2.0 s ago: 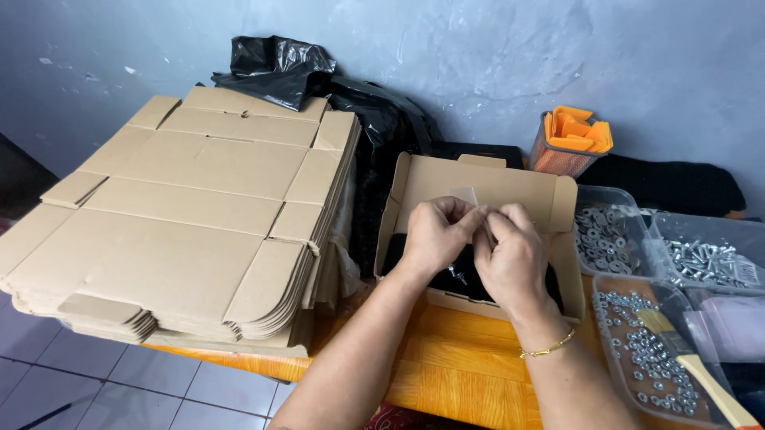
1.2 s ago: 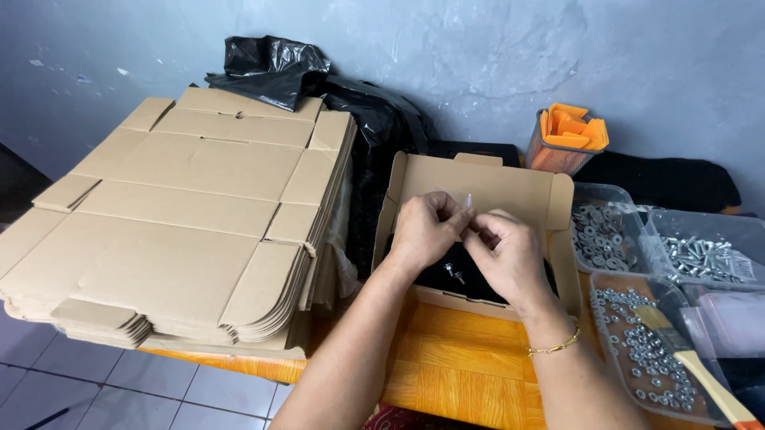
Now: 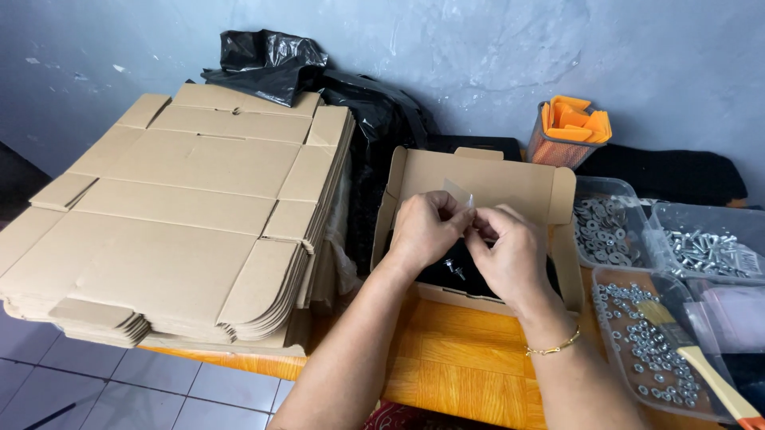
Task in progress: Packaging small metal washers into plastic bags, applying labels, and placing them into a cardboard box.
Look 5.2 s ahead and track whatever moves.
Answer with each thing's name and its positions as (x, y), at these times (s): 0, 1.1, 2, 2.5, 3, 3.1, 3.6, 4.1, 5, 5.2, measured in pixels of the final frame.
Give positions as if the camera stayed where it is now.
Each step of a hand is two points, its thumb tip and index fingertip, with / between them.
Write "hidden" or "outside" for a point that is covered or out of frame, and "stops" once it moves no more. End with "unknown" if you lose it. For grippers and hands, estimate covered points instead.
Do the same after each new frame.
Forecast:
small clear zip bag: (460, 203) (470, 224) (472, 223) (472, 220) (467, 219) (466, 220) (440, 208) (450, 217) (464, 228) (455, 216)
small silver bolt: (449, 264) hidden hidden hidden hidden hidden (448, 265) (505, 199) (467, 228) hidden
left hand: (466, 212)/(462, 220) (474, 233)/(467, 240) (476, 251)/(458, 217) (470, 240)/(460, 224) (472, 242)/(460, 213) (471, 242)/(460, 220) (450, 225)/(429, 200) (461, 235)/(441, 211) (476, 252)/(464, 222) (469, 236)/(451, 211)
right hand: (469, 230)/(466, 219) (479, 221)/(467, 211) (481, 219)/(479, 207) (465, 235)/(469, 235) (461, 231)/(470, 244) (457, 231)/(465, 241) (448, 273)/(441, 261) (505, 207)/(500, 188) (468, 229)/(460, 222) (497, 211)/(492, 202)

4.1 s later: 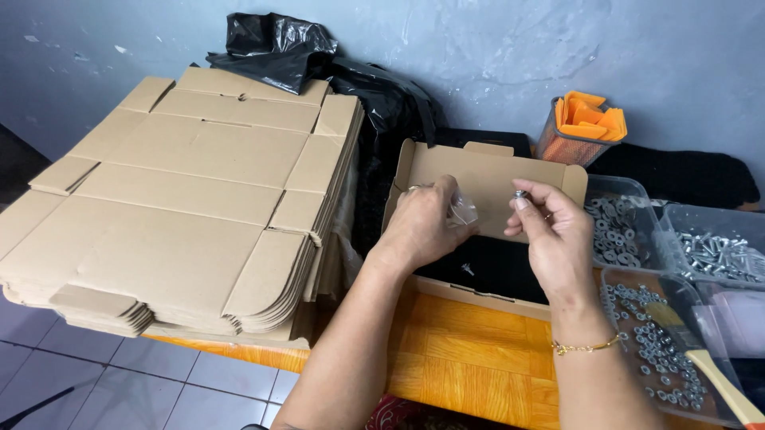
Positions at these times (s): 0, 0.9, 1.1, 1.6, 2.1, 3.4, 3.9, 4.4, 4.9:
small clear zip bag: (461, 211) (476, 223) (467, 211) (455, 182) (485, 214) (475, 239) (482, 237) (502, 212) (481, 175)
small silver bolt: (520, 195) (480, 223) hidden hidden hidden hidden hidden hidden hidden
small silver bolt: (467, 269) (467, 269) (467, 269) (467, 263) (512, 198) hidden hidden hidden hidden
left hand: (472, 230)/(453, 205) (488, 248)/(476, 217) (481, 231)/(462, 205) (490, 197)/(460, 178) (506, 238)/(481, 210) (501, 243)/(485, 204) (508, 245)/(491, 211) (497, 248)/(493, 233) (494, 222)/(493, 200)
right hand: (519, 203)/(515, 183) (481, 224)/(473, 217) (511, 207)/(507, 198) (468, 267)/(461, 260) (507, 205)/(517, 190) (484, 219)/(477, 211) (498, 213)/(491, 213) (535, 191)/(529, 192) (503, 205)/(499, 197)

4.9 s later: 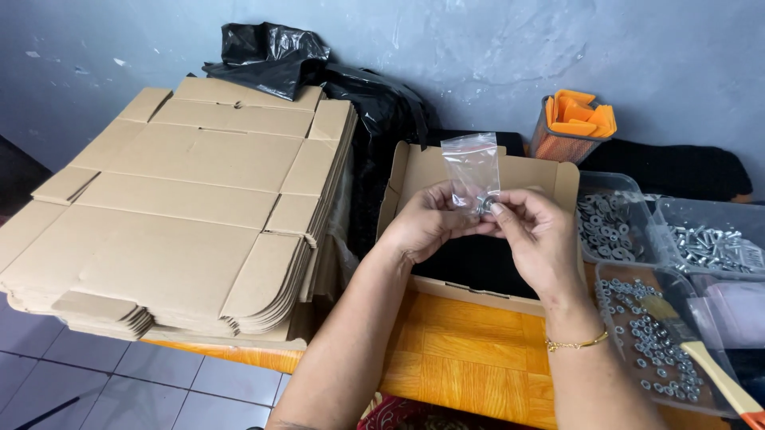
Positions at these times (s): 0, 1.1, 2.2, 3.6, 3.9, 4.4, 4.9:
small clear zip bag: (473, 174) (468, 179) (470, 185) (485, 180) (488, 184) (491, 188) (481, 190)
left hand: (487, 221)/(486, 199) (482, 205)/(480, 193) (485, 213)/(481, 206) (482, 218)/(482, 197) stops
right hand: (495, 203)/(492, 195) (478, 220)/(484, 198) (474, 220)/(477, 206) (484, 221)/(484, 204) (486, 218)/(484, 204) (485, 208)/(482, 206) (487, 206)/(485, 205)

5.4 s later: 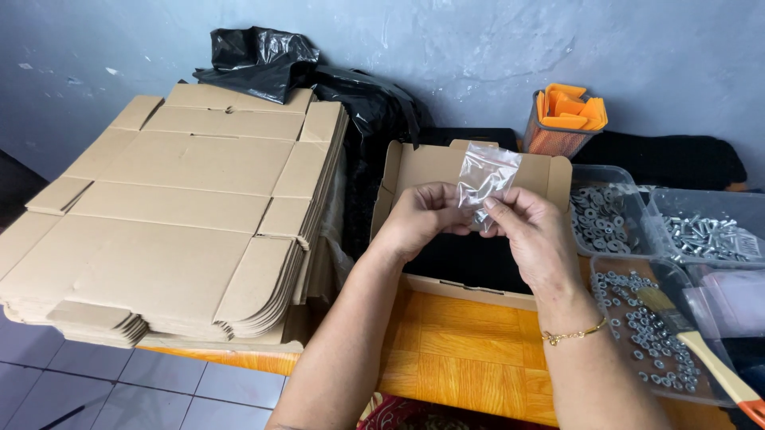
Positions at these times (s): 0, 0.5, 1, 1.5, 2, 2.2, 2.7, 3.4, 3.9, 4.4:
small clear zip bag: (484, 185) (481, 186) (489, 187) (481, 203) (483, 209) (474, 200) (464, 177) (477, 188) stops
left hand: (473, 215)/(473, 200) (472, 211)/(470, 199) (478, 214)/(476, 196) (474, 215)/(473, 202) (476, 229)/(473, 214) (473, 213)/(464, 206) (461, 195)/(458, 204) (470, 209)/(467, 211) (470, 214)/(466, 212) (479, 228)/(470, 217)

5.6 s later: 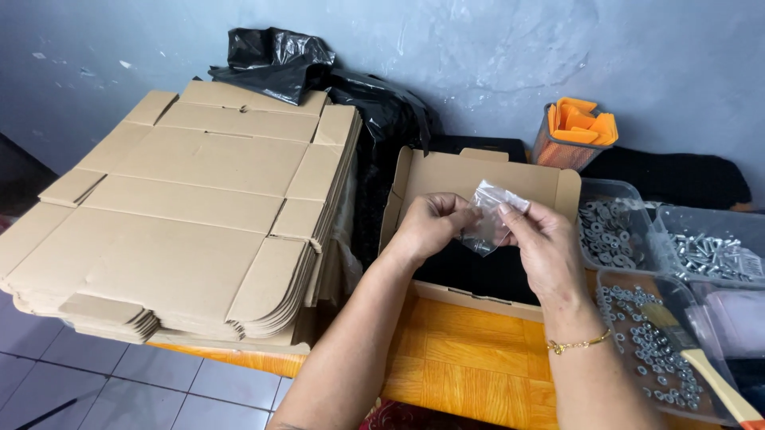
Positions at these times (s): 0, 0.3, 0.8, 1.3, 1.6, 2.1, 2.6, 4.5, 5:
small clear zip bag: (491, 217) (486, 223) (476, 235) (482, 234) (482, 229) (493, 226) (492, 229) (482, 208) (486, 206)
left hand: (478, 217)/(480, 221) (478, 211)/(480, 214) (482, 223)/(481, 222) (490, 231)/(492, 231) (488, 224)/(486, 227) (499, 236)/(495, 198) (512, 248)/(494, 215) (509, 218)/(481, 197) (514, 218)/(486, 196)
right hand: (497, 204)/(495, 205) (492, 209)/(490, 209) (490, 219)/(497, 214) (500, 215)/(506, 216) (498, 214)/(501, 217) (504, 219)/(507, 223) (490, 233)/(502, 243) unknown

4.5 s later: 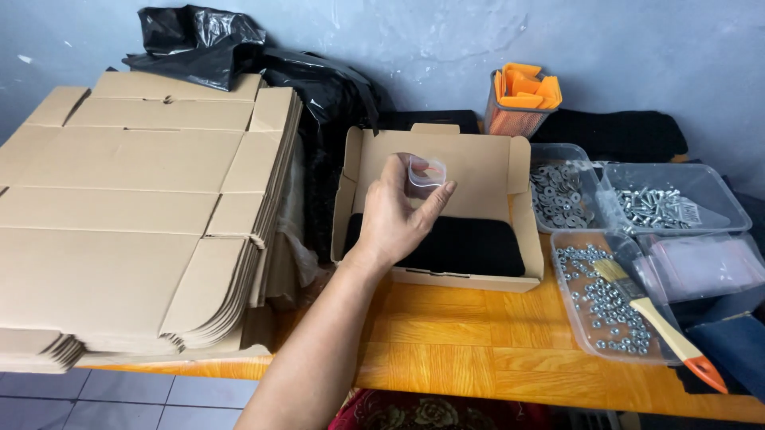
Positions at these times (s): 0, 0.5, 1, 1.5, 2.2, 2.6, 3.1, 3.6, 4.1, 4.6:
small clear zip bag: (424, 179) (428, 176) (432, 172) (427, 172) (429, 171) (435, 176) (440, 180) (439, 190) (433, 185) (428, 181)
white label with black lettering: hidden hidden (679, 238) (469, 175) (472, 142) (466, 155) (454, 164) (449, 178) (437, 173) (427, 183)
left hand: (452, 187)/(423, 168) (456, 187)/(428, 166) (456, 182)/(430, 168) (443, 188)/(427, 165) (448, 183)/(422, 166) (454, 190)/(428, 170) (457, 194)/(430, 178) (456, 201)/(433, 181) (455, 194)/(432, 172) (451, 192)/(429, 167)

